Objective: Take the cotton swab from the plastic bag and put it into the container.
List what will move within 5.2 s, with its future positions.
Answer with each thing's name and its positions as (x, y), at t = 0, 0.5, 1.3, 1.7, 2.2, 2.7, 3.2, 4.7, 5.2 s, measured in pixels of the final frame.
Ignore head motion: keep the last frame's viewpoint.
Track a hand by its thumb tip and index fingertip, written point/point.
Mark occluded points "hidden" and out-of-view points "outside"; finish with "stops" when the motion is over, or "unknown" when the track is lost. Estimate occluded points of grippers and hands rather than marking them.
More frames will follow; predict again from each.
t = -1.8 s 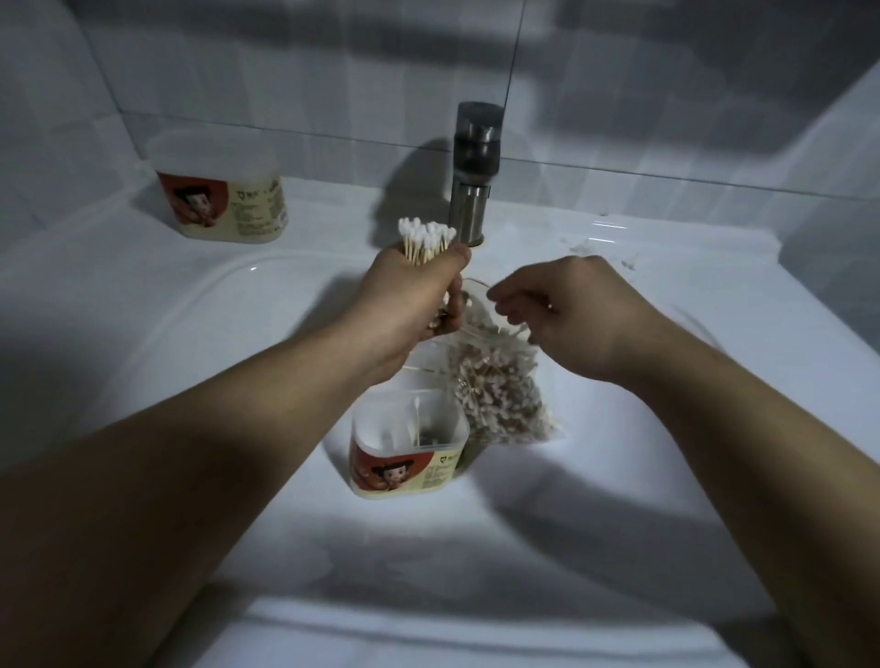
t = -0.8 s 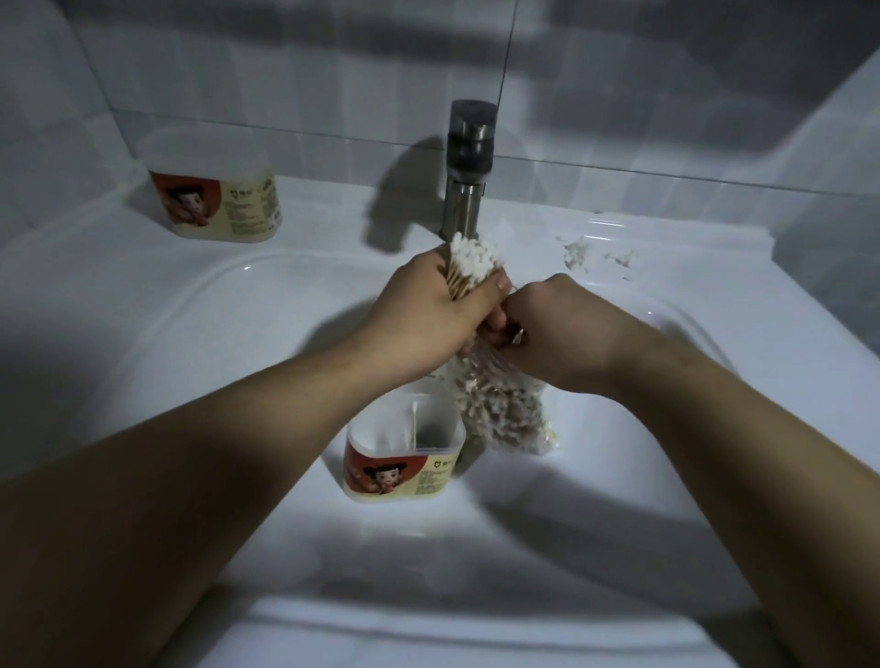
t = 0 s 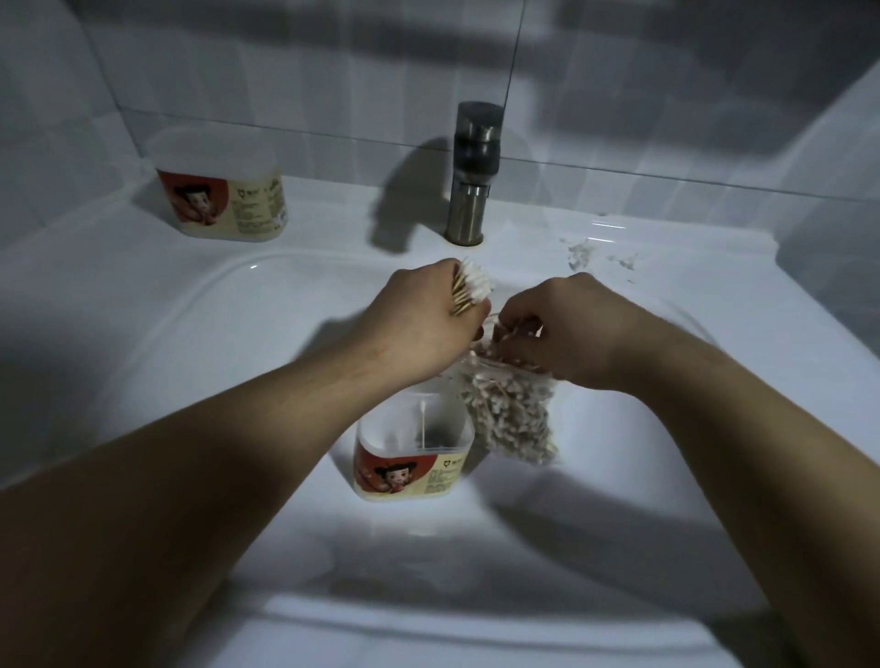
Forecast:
large bundle of cotton swabs: (467, 289) (463, 291) (445, 260) (453, 267) (467, 266) (467, 268) (477, 277) (427, 249) (452, 270)
small bunch of cotton swabs: hidden (521, 308) (541, 258) (541, 259) (532, 281) (538, 276) (536, 265) (512, 262) hidden
left hand: (485, 295)/(476, 300) (479, 296)/(471, 302) (475, 251)/(465, 265) (477, 272)/(480, 275) (497, 274)/(488, 260) (489, 273)/(486, 269) (508, 289)/(512, 269) (459, 226)/(464, 243) (492, 255)/(493, 274)
right hand: (502, 335)/(495, 333) (528, 289)/(516, 294) (566, 234)/(553, 239) (553, 242)/(544, 242) (521, 269)/(513, 271) (525, 259)/(523, 261) (522, 256)/(512, 255) (513, 259)/(503, 256) (474, 301)/(492, 207)

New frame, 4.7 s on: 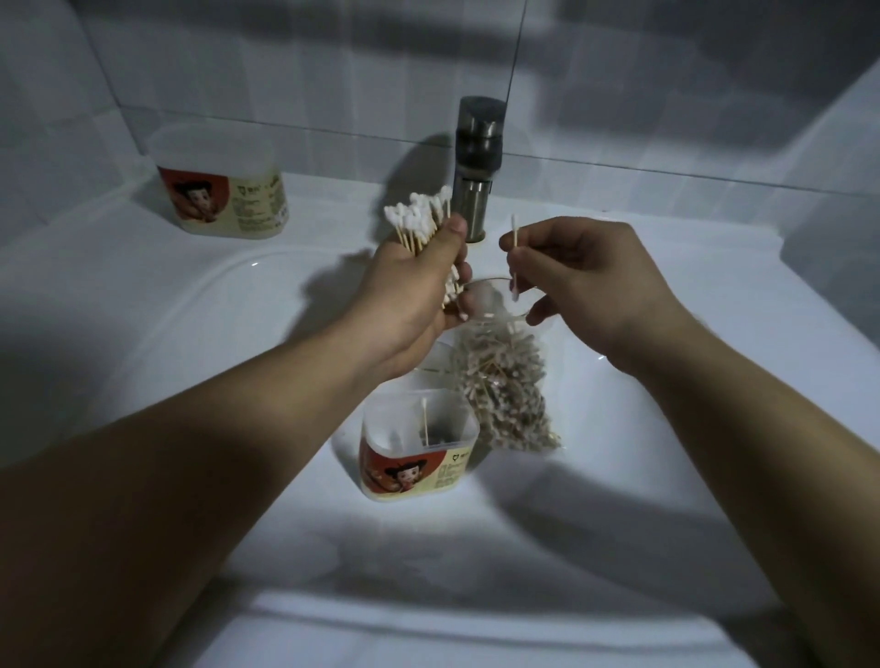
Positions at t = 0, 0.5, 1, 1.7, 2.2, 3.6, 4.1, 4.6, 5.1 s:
large bundle of cotton swabs: (429, 245) (454, 265) (461, 282) (443, 259) (450, 263) (477, 295) (475, 301) stops
clear plastic bag of cotton swabs: (502, 375) (502, 375) (502, 375) (502, 375) (510, 401) (516, 402) (514, 402) (517, 397) (516, 394)
small bunch of cotton swabs: hidden hidden hidden hidden hidden hidden (525, 319) (533, 306) (538, 291)
left hand: (461, 221)/(466, 239) (494, 250)/(496, 270) (502, 274)/(510, 277) (483, 248)/(480, 261) (487, 255)/(483, 268) (497, 306)/(475, 311) (494, 313)/(475, 320) (493, 309)/(474, 319) (497, 307)/(481, 319)
right hand: (516, 254)/(506, 252) (476, 297)/(494, 202) (471, 338)/(475, 221) (519, 300)/(490, 266) (496, 378)/(482, 351) (505, 339)/(509, 350) (510, 322)/(531, 339) (526, 310)/(538, 324) (541, 285)/(543, 294)

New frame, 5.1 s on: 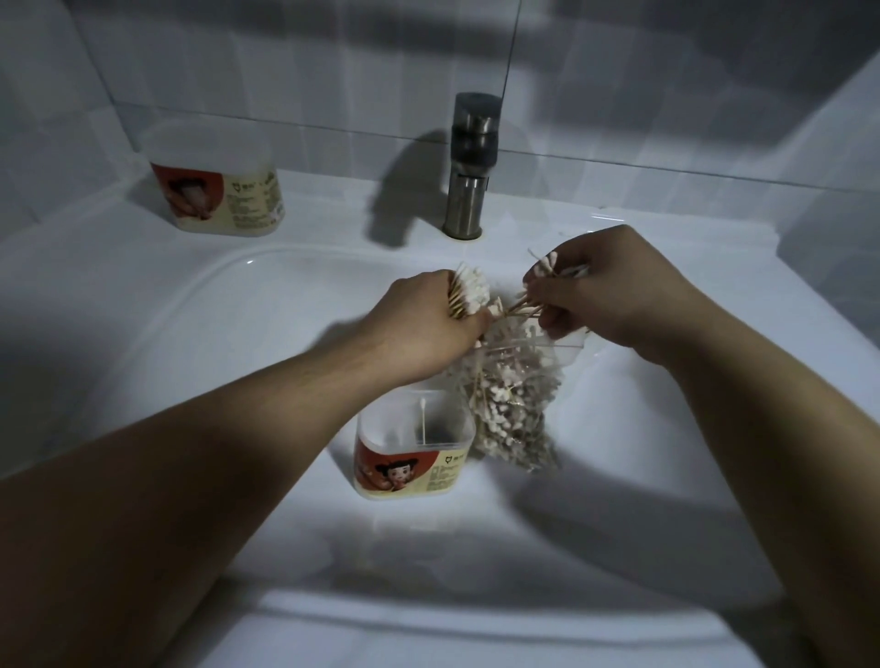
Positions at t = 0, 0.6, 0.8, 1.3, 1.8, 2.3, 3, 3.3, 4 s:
large bundle of cotton swabs: (466, 295) (452, 288) (448, 289) (423, 274) (421, 252) (464, 281) (466, 280) (467, 286) (458, 276)
small bunch of cotton swabs: (535, 288) (538, 278) (532, 282) (533, 285) (527, 284) (530, 276) (531, 278) (537, 273) (528, 271)
left hand: (494, 305)/(478, 317) (500, 294)/(491, 294) (497, 281)/(493, 284) (457, 250)/(468, 259) (472, 244)/(464, 255) (497, 288)/(491, 299) (501, 296)/(497, 309) (499, 301)/(486, 313) (508, 284)/(496, 293)
right hand: (538, 282)/(539, 291) (536, 267)/(537, 279) (523, 272)/(523, 284) (530, 282)/(528, 285) (521, 285)/(521, 287) (522, 269)/(520, 268) (518, 275)/(516, 274) (521, 278)/(519, 278) (520, 267)/(518, 270)

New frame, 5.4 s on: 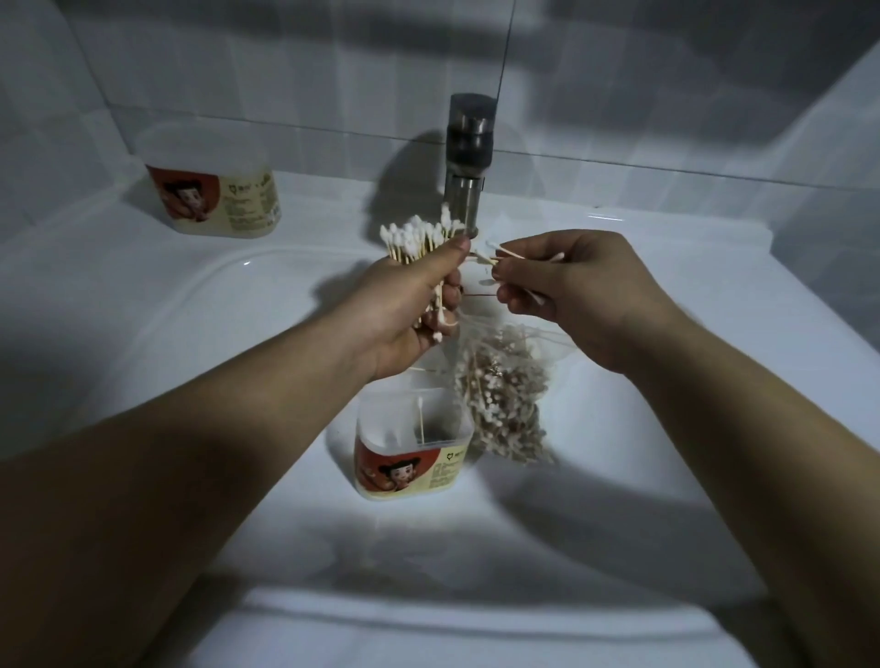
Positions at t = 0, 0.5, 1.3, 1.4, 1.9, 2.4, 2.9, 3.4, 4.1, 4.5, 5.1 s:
large bundle of cotton swabs: (425, 264) (422, 263) (382, 250) (390, 245) (439, 263) (431, 263) (413, 251) (435, 271) (437, 275) (447, 293) (449, 302)
small bunch of cotton swabs: (510, 263) (492, 267) (490, 275) (496, 268) (506, 250) (489, 275) (480, 267) (497, 260) hidden hidden hidden
left hand: (473, 245)/(467, 254) (475, 240)/(461, 252) (413, 209)/(417, 237) (435, 216)/(431, 245) (486, 263)/(485, 263) (475, 261)/(468, 263) (454, 235)/(462, 242) (490, 252)/(478, 265) (475, 255)/(476, 272) (495, 267)/(491, 286) (494, 283)/(503, 296)
right hand: (503, 271)/(500, 263) (490, 279)/(481, 269) (486, 294)/(480, 280) (493, 285)/(485, 272) (498, 268)/(483, 259) (493, 291)/(487, 308) (494, 296)/(495, 318) (495, 271)/(482, 254) (455, 363)/(472, 200) (445, 362)/(469, 210) (443, 380)/(453, 236)

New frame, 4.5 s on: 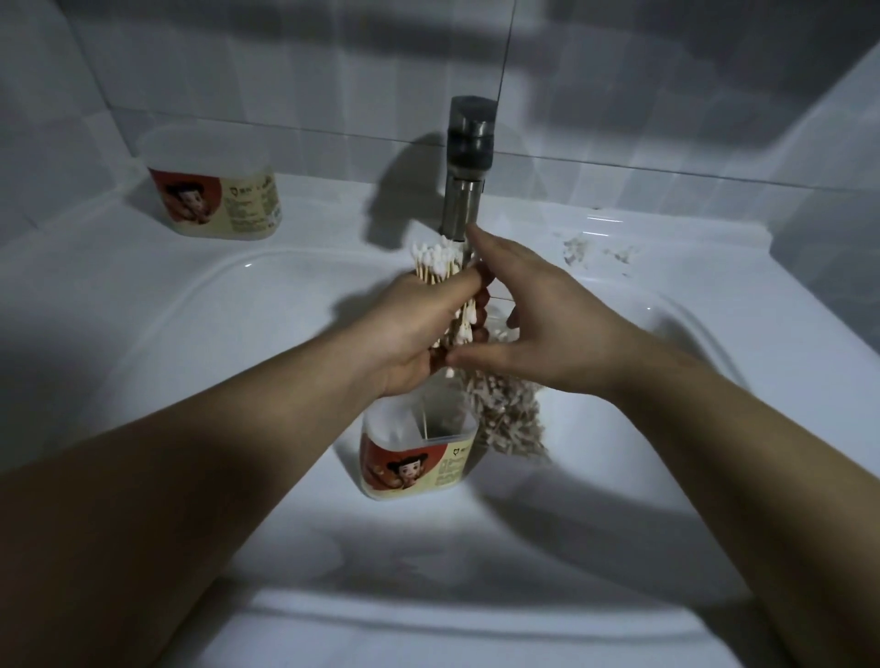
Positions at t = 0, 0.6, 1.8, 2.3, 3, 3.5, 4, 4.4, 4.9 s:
large bundle of cotton swabs: (448, 295) (451, 304) (454, 302) (462, 307) (413, 273) (445, 284) (486, 318) (475, 318) (470, 308)
clear plastic bag of cotton swabs: (506, 405) (506, 405) (506, 405) (506, 405) (506, 405) (508, 412) (515, 431) (512, 423) (511, 430)
left hand: (496, 269)/(492, 288) (495, 284)/(504, 297) (501, 293)/(509, 300) (501, 315)/(520, 311) (455, 248)/(454, 254) (490, 279)/(488, 284) (510, 342)/(494, 334) (497, 346)/(475, 340) (497, 320)/(484, 323)
right hand: (447, 364)/(471, 211) (445, 381)/(455, 237) (441, 367)/(454, 230) (453, 367)/(454, 242) (532, 327)/(492, 331) (502, 369)/(496, 372) (514, 374)/(534, 379) (516, 336)/(514, 343) (496, 373)/(504, 380)

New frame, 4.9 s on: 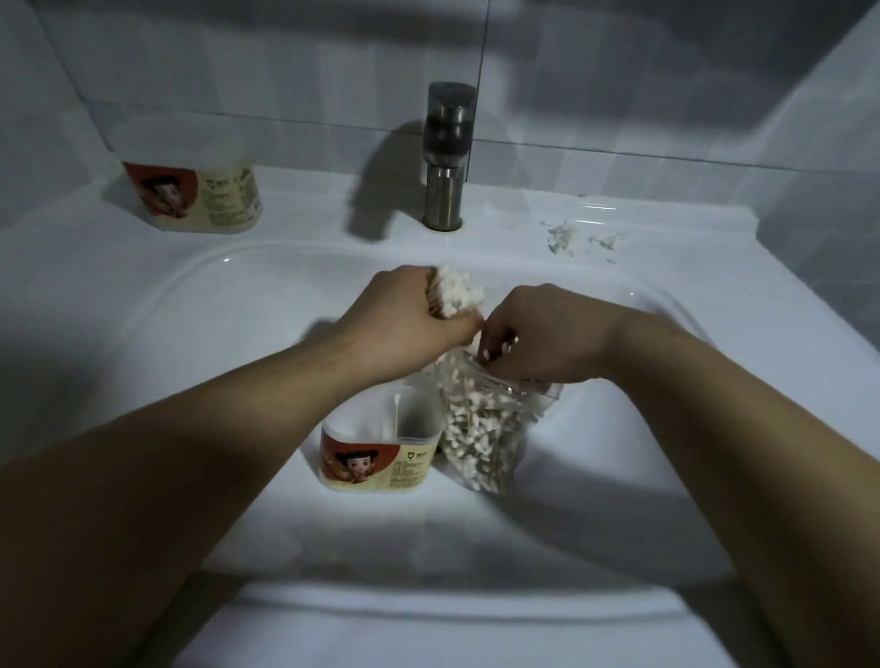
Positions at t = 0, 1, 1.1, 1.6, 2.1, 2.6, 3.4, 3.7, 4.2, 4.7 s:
large bundle of cotton swabs: (451, 298) (448, 306) (448, 303) (451, 306) (449, 300) (436, 280) (413, 271) (407, 262) (415, 268) (431, 290)
small bunch of cotton swabs: hidden (513, 304) (512, 288) (503, 298) (516, 257) (486, 263) hidden hidden hidden hidden
left hand: (479, 309)/(465, 313) (491, 315)/(476, 325) (480, 317)/(474, 321) (485, 321)/(496, 308) (480, 310)/(487, 292) (471, 264)/(479, 272) (451, 248)/(449, 265) (443, 235)/(451, 245) (459, 251)/(452, 260) (475, 283)/(479, 286)
right hand: (479, 362)/(486, 370) (507, 286)/(494, 296) (510, 272)/(498, 277) (485, 289)/(467, 289) (499, 260)/(488, 246) (490, 276)/(462, 265) (467, 300)/(454, 305) (450, 327)/(452, 332) (466, 303)/(456, 279) (445, 374)/(447, 214)

